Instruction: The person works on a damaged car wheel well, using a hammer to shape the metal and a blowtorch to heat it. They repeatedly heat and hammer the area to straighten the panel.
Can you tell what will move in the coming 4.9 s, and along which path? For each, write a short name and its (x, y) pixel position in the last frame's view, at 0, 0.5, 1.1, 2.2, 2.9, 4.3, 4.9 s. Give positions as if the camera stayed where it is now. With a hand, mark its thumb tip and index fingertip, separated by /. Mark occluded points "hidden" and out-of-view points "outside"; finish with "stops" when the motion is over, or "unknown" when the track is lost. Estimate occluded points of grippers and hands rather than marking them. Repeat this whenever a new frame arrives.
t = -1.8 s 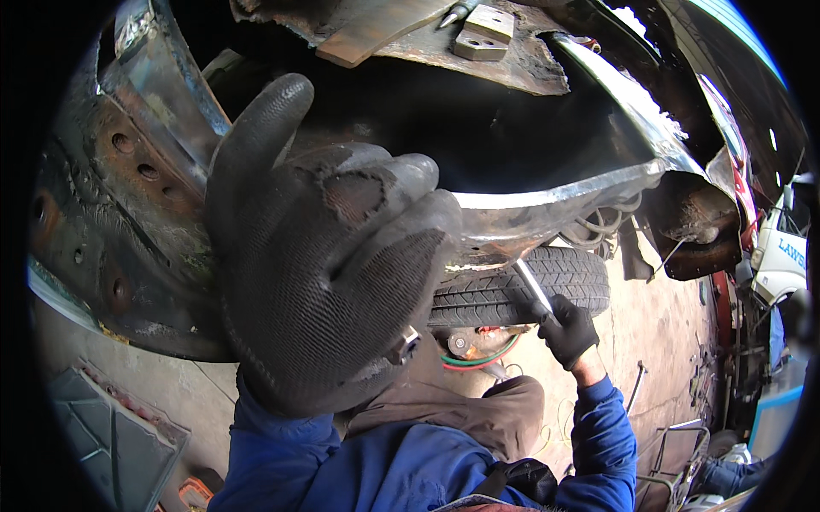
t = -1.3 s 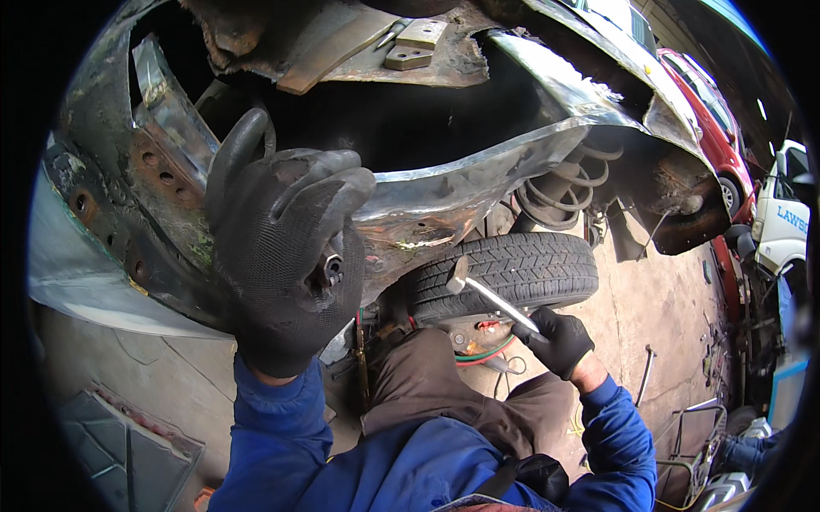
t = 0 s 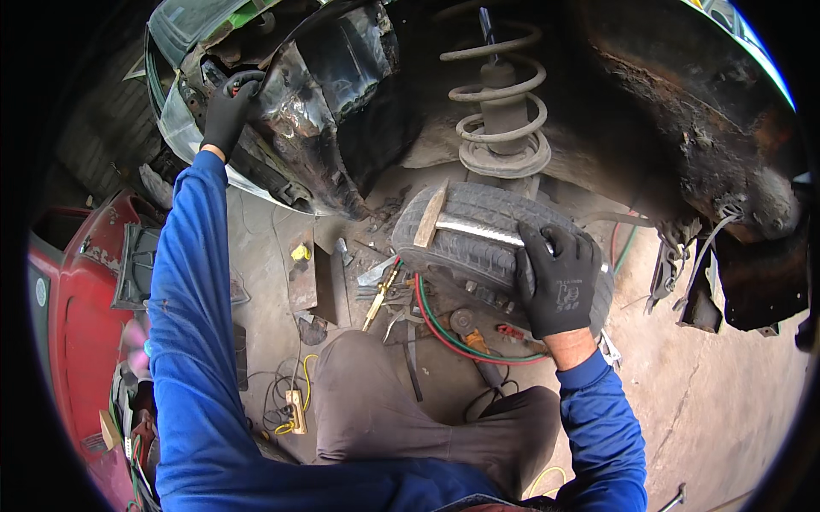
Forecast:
steel hammer with shiny handle: (477, 230) (479, 235) (488, 253) (483, 260) (482, 233) (490, 227) (499, 231)
left hand: (252, 84)/(259, 75) (244, 82)/(249, 71) (235, 82)/(236, 71) (227, 79)/(227, 72) (184, 86)/(189, 70) (138, 479)/(149, 489) (191, 445)/(202, 449)
right hand: (524, 258)/(526, 226) (529, 263)/(532, 228) (540, 272)/(546, 237) (538, 278)/(554, 240) (525, 259)/(536, 225) (528, 251)/(542, 225) (533, 258)/(547, 232)

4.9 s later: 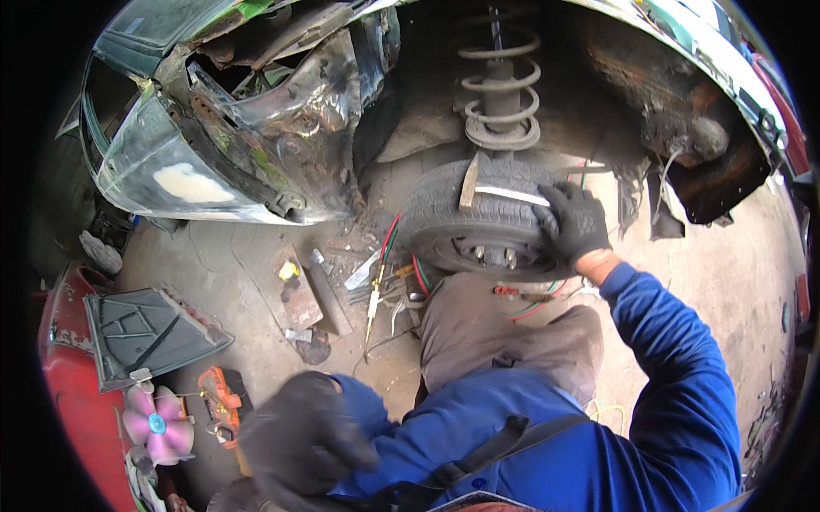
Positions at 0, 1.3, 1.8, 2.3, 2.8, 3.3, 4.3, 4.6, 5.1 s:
steel hammer with shiny handle: (507, 195) (493, 275) (563, 359) hidden hidden hidden (550, 332) hidden hidden
brass blowtorch with red and green hoses: (373, 303) (373, 303) (373, 303) (373, 303) (378, 306) (382, 309) (346, 340) (323, 349) (216, 364)
right hand: (542, 210)/(545, 188) (532, 290)/(533, 286) (570, 366)/(576, 364) (572, 274)/(570, 250) (531, 208)/(535, 175) (534, 213)/(537, 174) (524, 214)/(532, 179) (480, 237)/(479, 199) (355, 275)/(349, 231)

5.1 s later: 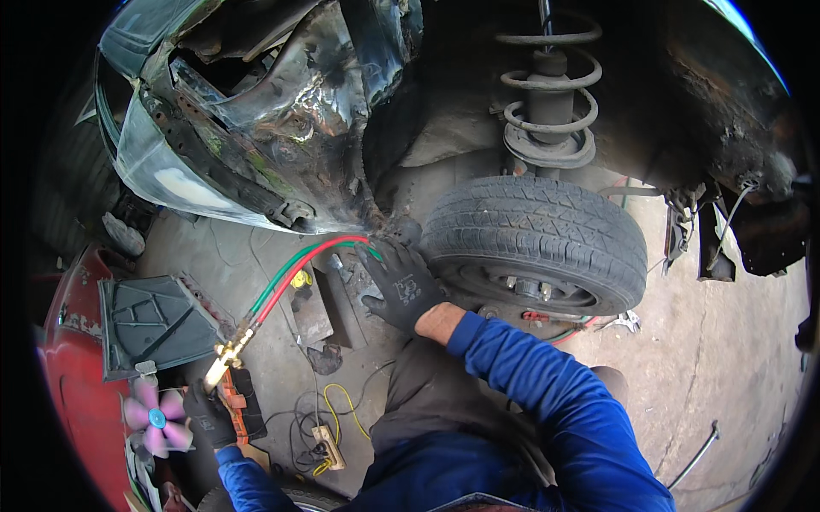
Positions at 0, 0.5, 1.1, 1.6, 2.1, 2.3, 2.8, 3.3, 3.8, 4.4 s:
brass blowtorch with red and green hoses: (218, 370) (113, 348) (334, 296) (498, 327) (509, 306) (513, 287) (515, 304) (513, 303) (520, 288) (514, 289)
small orange lighter: hidden hidden hidden hidden hidden (391, 257) (375, 247) (378, 241) (379, 254) (394, 208)
left hand: (210, 395)/(195, 381) (92, 344)/(82, 324) (267, 306)/(272, 273) (425, 326)/(455, 302) (453, 294)/(477, 269) (419, 238)/(399, 194) (335, 211)/(364, 191) (342, 208)/(371, 202) (353, 223)/(394, 226) (367, 182)/(399, 186)
right hand: (366, 299)/(360, 250) (360, 319)/(358, 304) (524, 360)/(555, 283) (530, 386)/(522, 313) (530, 386)/(516, 359) (540, 388)/(532, 355) (544, 392)/(539, 367) (542, 397)/(536, 365) (542, 389)/(542, 361) (536, 388)/(533, 354)

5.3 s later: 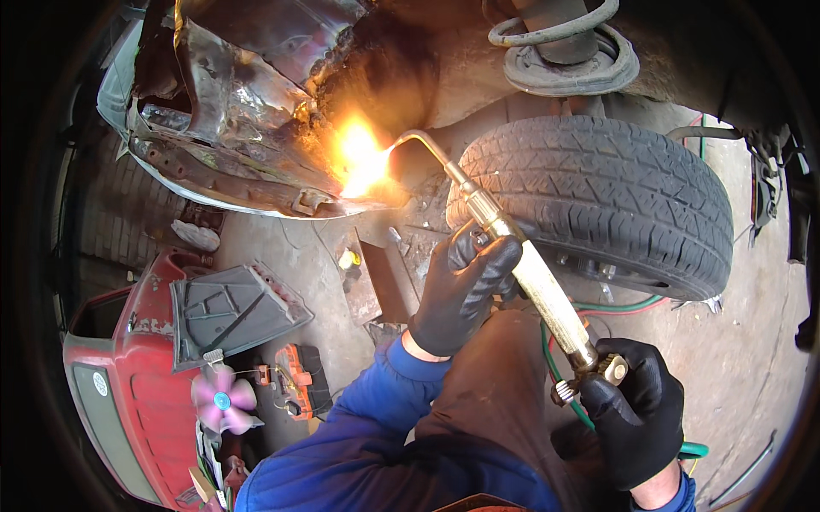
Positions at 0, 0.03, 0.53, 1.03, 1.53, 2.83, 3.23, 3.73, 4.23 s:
brass blowtorch with red and green hoses: (536, 279) (538, 277) (512, 252) (501, 211) (450, 161) (418, 187) (396, 181) (391, 174) (398, 162)
small orange lighter: (482, 238) (483, 236) (422, 206) (358, 176) hidden (342, 181) (339, 127) (338, 129) (347, 129)
left hand: (504, 239)/(516, 236) (505, 235)/(517, 235) (484, 195)/(507, 198) (405, 150)/(396, 131) (178, 54)/(185, 45) (370, 145)/(400, 113) (363, 125)/(394, 88) stops
right hand: (591, 388)/(603, 343) (594, 385)/(603, 349) (537, 388)/(548, 345) (485, 322)/(503, 295) (432, 261)/(446, 234) (424, 295)/(436, 260) (405, 288)/(415, 253) (402, 278)/(409, 247) (402, 265)/(412, 233)

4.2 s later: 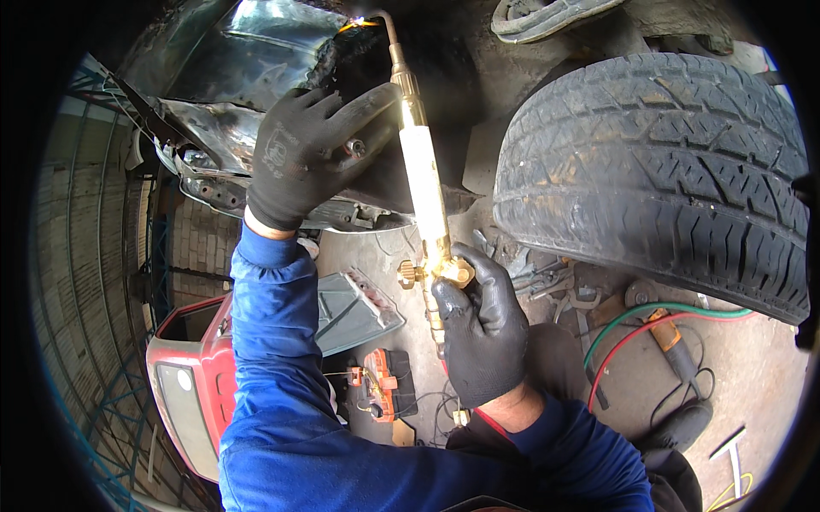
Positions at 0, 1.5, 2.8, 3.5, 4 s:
brass blowtorch with red and green hoses: (422, 174) (419, 180) (498, 200) (544, 217) (536, 260)
small orange lighter: (354, 150) (345, 157) (415, 330) (200, 180) (221, 158)
left hand: (377, 136)/(393, 89) (376, 135)/(389, 93) (473, 344)/(482, 290) (196, 148)/(177, 136) (221, 133)/(228, 116)
right hand: (437, 291)/(450, 254) (439, 302)/(453, 260) (488, 335)/(512, 295) (557, 370)/(574, 329) (545, 422)/(568, 386)

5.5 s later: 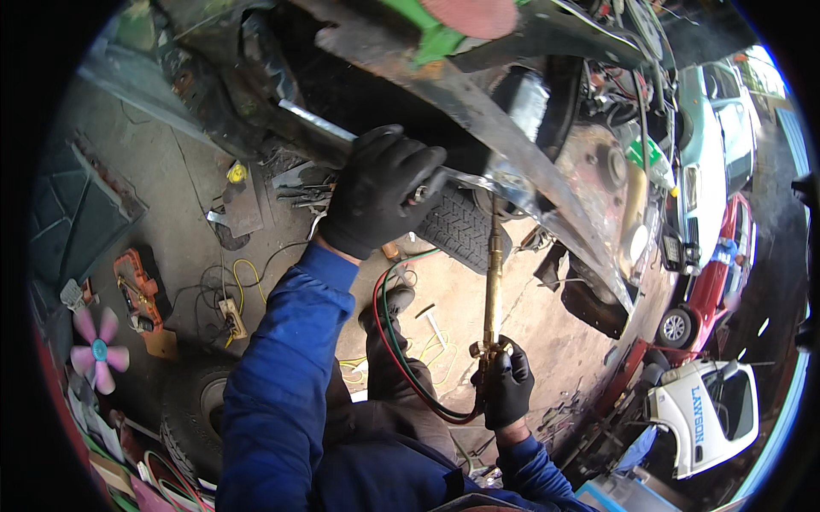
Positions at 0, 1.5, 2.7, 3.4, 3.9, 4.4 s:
brass blowtorch with red and green hoses: (493, 292) (635, 283) (602, 276) (606, 273) (610, 275) (609, 266)
small orange lighter: (418, 195) (529, 139) (548, 147) (552, 136) (554, 137) (553, 149)
left hand: (429, 177)/(438, 155) (533, 118)/(543, 98) (522, 113)/(518, 93) (532, 113)/(514, 81) (528, 109)/(521, 78) (534, 128)/(517, 90)
right hand: (500, 350)/(495, 339) (664, 362)/(653, 338) (654, 332)/(647, 311) (661, 319)/(649, 301) stops

